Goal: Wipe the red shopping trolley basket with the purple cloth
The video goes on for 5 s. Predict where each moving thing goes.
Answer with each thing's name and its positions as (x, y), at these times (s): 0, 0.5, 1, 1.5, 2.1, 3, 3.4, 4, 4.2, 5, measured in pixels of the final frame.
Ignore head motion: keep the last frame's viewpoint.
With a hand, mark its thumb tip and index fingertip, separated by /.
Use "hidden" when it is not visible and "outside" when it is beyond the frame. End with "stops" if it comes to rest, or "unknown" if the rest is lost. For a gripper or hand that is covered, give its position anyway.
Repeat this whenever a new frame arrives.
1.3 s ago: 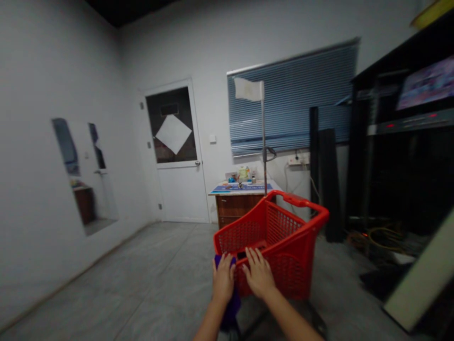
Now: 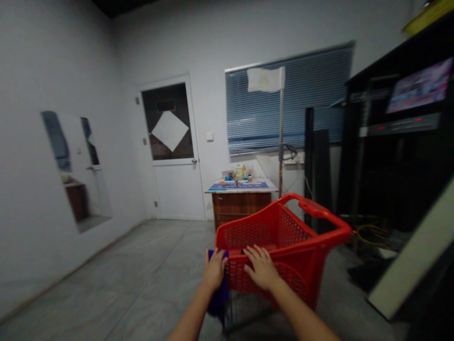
red shopping trolley: (277, 256) (276, 256) (276, 256) (276, 256) (275, 257) (273, 254) (272, 253) (267, 253) stops
purple cloth: (219, 284) (223, 285) (225, 283) (226, 283) (229, 285) (233, 283) (237, 279) (233, 281) stops
left hand: (225, 258)/(227, 251) (229, 257)/(230, 250) (231, 257)/(232, 250) (231, 257)/(232, 250) (235, 256)/(236, 250) (237, 254)/(238, 250) (240, 253)/(242, 248) (237, 252)/(239, 248) (234, 253)/(235, 247) (235, 251)/(235, 248)
right hand: (245, 266)/(244, 250) (246, 265)/(244, 250) (246, 266)/(244, 250) (246, 266)/(244, 251) (246, 266)/(244, 251) (258, 258)/(257, 248) (255, 258)/(254, 247) (248, 259)/(248, 248) (247, 259)/(246, 247) (259, 262)/(258, 243)

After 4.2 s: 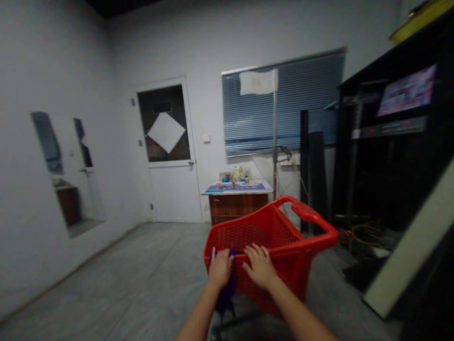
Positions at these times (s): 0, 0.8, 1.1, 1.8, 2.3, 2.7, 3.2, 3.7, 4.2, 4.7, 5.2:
purple cloth: (226, 283) (227, 283) (236, 280) (231, 281) (237, 280) (243, 280) (242, 280) (243, 279) (242, 279) (248, 277) (249, 279)
left hand: (230, 255)/(232, 250) (231, 253)/(231, 250) (240, 254)/(241, 248) (237, 255)/(237, 248) (242, 256)/(243, 247) (247, 253)/(247, 245) (247, 255)/(248, 246) (247, 255)/(247, 246) (249, 252)/(248, 246) (253, 253)/(253, 245) (253, 254)/(254, 244)
right hand: (244, 261)/(243, 249) (256, 264)/(255, 245) (254, 263)/(253, 246) (252, 263)/(251, 246) (259, 256)/(258, 241) (260, 258)/(258, 243) (262, 259)/(259, 244) stops

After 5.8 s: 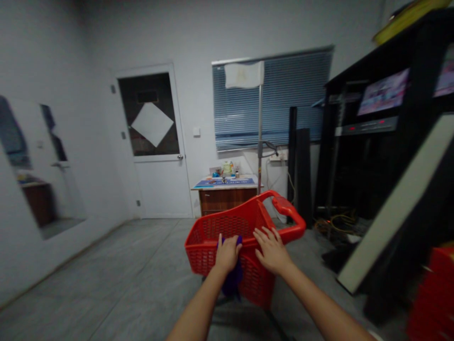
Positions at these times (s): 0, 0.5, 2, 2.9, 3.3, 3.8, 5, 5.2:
red shopping trolley: (241, 246) (241, 243) (239, 243) (236, 240) (236, 240) (235, 241) (232, 238) (232, 238)
purple cloth: (233, 269) (234, 264) (237, 263) (237, 260) stops
left hand: (240, 244)/(240, 236) (240, 242)/(241, 234) (241, 242)/(243, 231) (241, 241)/(244, 229) (240, 241)/(243, 231) (243, 240)/(245, 230) stops
right hand: (256, 248)/(253, 233) (254, 246)/(252, 231) (260, 243)/(257, 229) (252, 242)/(251, 228) (254, 243)/(252, 228) (256, 243)/(255, 226) (252, 238)/(251, 225) (258, 240)/(255, 224)

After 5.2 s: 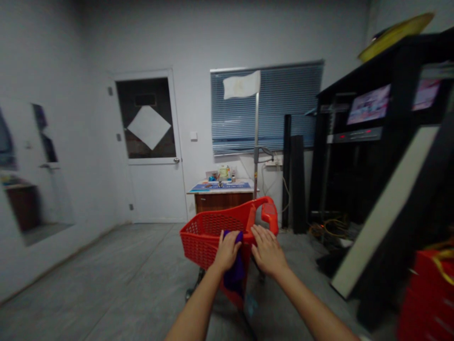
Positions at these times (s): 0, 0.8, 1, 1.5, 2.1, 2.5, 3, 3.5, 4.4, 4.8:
right hand: (254, 244)/(251, 228) (254, 242)/(252, 230) (252, 243)/(250, 230) (252, 243)/(251, 230) (254, 243)/(251, 229) (255, 244)/(251, 226) (255, 242)/(252, 225) (256, 239)/(253, 223) (256, 235)/(255, 219) (254, 236)/(252, 221)

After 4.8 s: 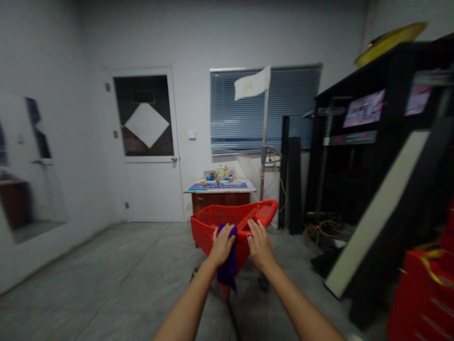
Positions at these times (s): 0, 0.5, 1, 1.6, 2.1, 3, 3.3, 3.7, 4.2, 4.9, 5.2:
red shopping trolley: (232, 240) (235, 238) (239, 235) (240, 235) (241, 235) (241, 235) (242, 234) (244, 235) (246, 236) stops
purple cloth: (228, 259) (224, 258) (219, 256) (220, 257) (220, 251) (221, 253) (223, 254) (222, 255) (214, 257) (211, 253) (210, 249)
left hand: (233, 236)/(237, 225) (229, 233)/(231, 225) (225, 232)/(228, 224) (227, 235)/(231, 225) (232, 239)/(235, 227) (226, 237)/(230, 225) (227, 237)/(231, 225) (226, 236)/(230, 225) (220, 232)/(223, 224) stops
right hand: (250, 235)/(248, 220) (243, 234)/(243, 220) (234, 229)/(237, 220) (244, 234)/(244, 219) (243, 235)/(243, 220) (241, 235)/(240, 219) (239, 235)/(240, 220) (237, 235)/(237, 220) (246, 229)/(245, 217) (237, 232)/(235, 219) (234, 232)/(234, 220)

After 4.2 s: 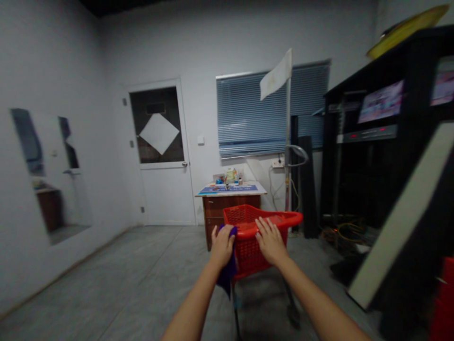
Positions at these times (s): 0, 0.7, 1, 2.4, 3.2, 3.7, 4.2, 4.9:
purple cloth: (228, 260) (224, 256) (223, 251) (221, 251) (224, 251) (225, 253) (222, 252) (226, 253)
right hand: (258, 232)/(257, 219) (249, 234)/(247, 222) (247, 235)/(245, 222) (242, 234)/(241, 223) (244, 233)/(245, 221) stops

